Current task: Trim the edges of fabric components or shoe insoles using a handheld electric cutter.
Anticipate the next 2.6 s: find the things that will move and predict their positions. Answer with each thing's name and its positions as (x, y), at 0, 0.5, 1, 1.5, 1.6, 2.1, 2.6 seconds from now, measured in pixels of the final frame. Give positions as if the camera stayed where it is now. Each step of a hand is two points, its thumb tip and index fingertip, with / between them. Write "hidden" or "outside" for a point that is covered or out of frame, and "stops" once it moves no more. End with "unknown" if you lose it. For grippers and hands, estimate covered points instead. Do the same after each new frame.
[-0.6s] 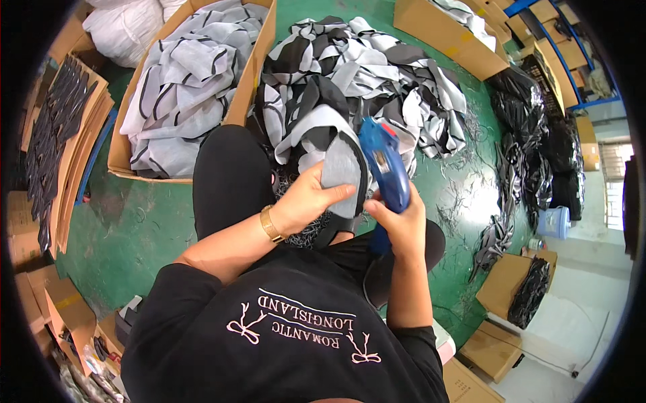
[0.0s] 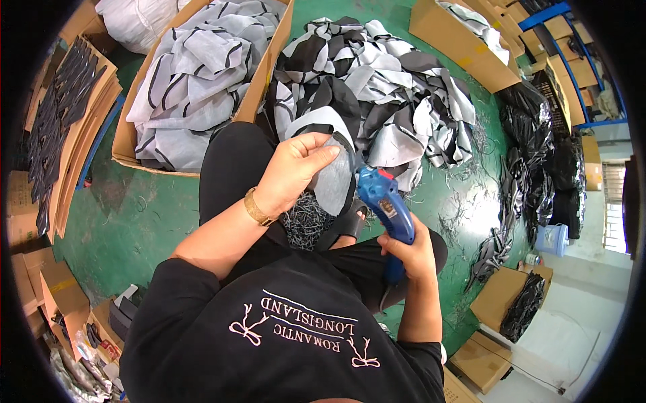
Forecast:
blue electric cutter: (392, 214) (388, 213) (392, 209) (387, 214) (384, 217) (433, 189) (431, 178)
gray fabric piece with black trim: (331, 159) (331, 166) (330, 187) (329, 167) (329, 163) (227, 67) (167, 73)
left hand: (335, 152)/(342, 145) (335, 152)/(339, 150) (336, 170)/(338, 171) (330, 153)/(336, 142) (331, 152)/(337, 142) (165, 82)/(160, 80) (301, 77)/(294, 69)
right hand: (381, 239)/(386, 216) (379, 241)/(381, 219) (383, 238)/(386, 215) (379, 243)/(382, 224) (376, 245)/(379, 226) (415, 211)/(413, 195) (424, 190)/(417, 180)

